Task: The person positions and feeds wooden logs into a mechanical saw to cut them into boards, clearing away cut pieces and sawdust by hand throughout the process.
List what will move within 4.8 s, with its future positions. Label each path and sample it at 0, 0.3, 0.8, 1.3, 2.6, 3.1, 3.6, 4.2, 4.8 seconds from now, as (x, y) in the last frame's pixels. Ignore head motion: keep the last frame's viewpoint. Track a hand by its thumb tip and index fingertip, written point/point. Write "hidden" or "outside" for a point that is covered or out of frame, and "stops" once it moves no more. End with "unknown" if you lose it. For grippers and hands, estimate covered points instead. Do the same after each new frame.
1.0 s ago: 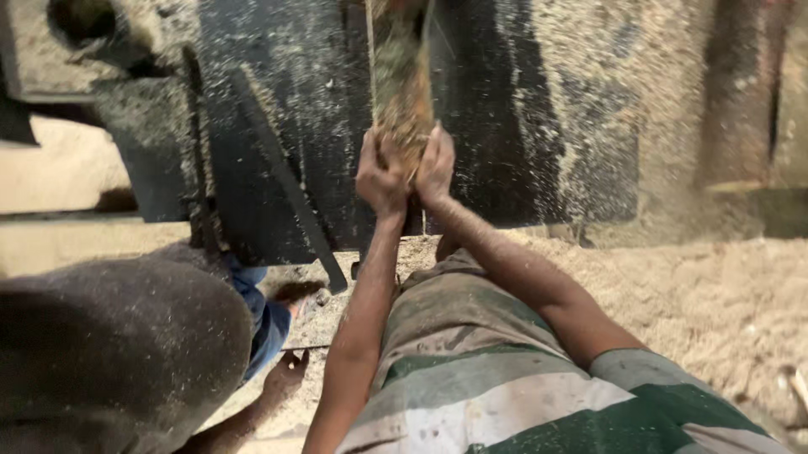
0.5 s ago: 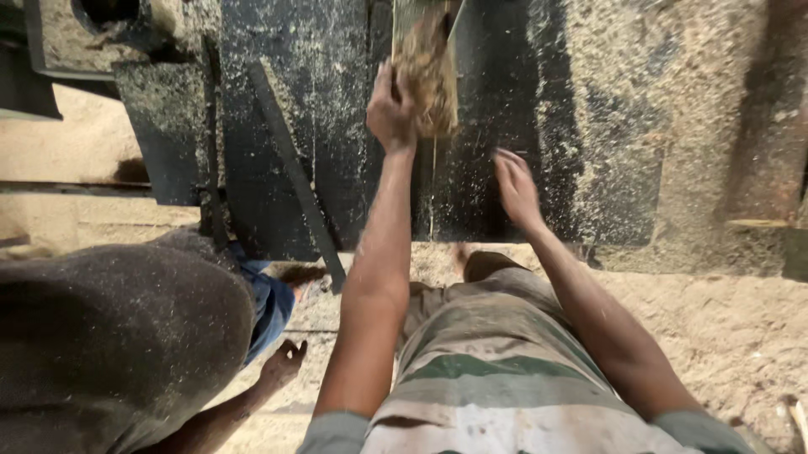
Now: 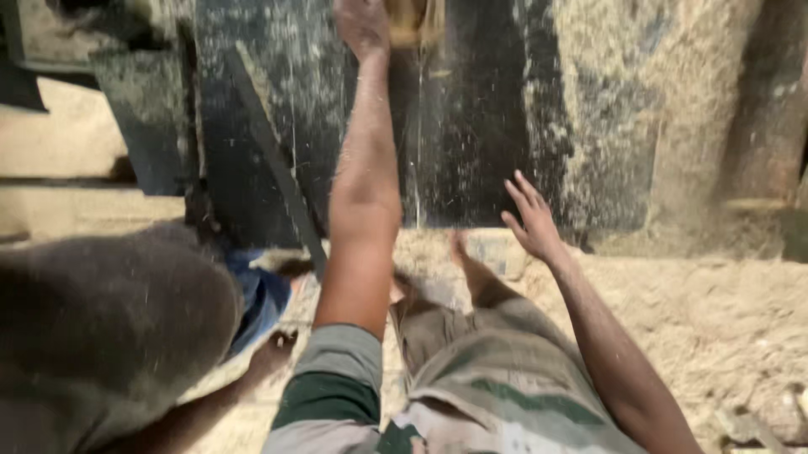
bark-covered wooden log: (412, 21) hidden hidden hidden (414, 179) (394, 121) (425, 73) hidden hidden
long black guide plank: (393, 92) (393, 92) (362, 199) (371, 186) (363, 159) stops
left hand: outside (370, 223)/(371, 216) (365, 290)/(370, 280) (355, 289)/(376, 279) (398, 276)/(409, 272) (401, 258)/(404, 257) (347, 375)/(343, 383) (347, 323)/(348, 324) (402, 329)/(390, 327)
right hand: (508, 220)/(513, 189) (489, 229)/(499, 188) (388, 251)/(399, 215) (378, 208)/(396, 183) (408, 306)/(429, 243) (404, 166)/(417, 108) (444, 163)/(449, 136) (649, 233)/(672, 243) (717, 217)/(802, 197)

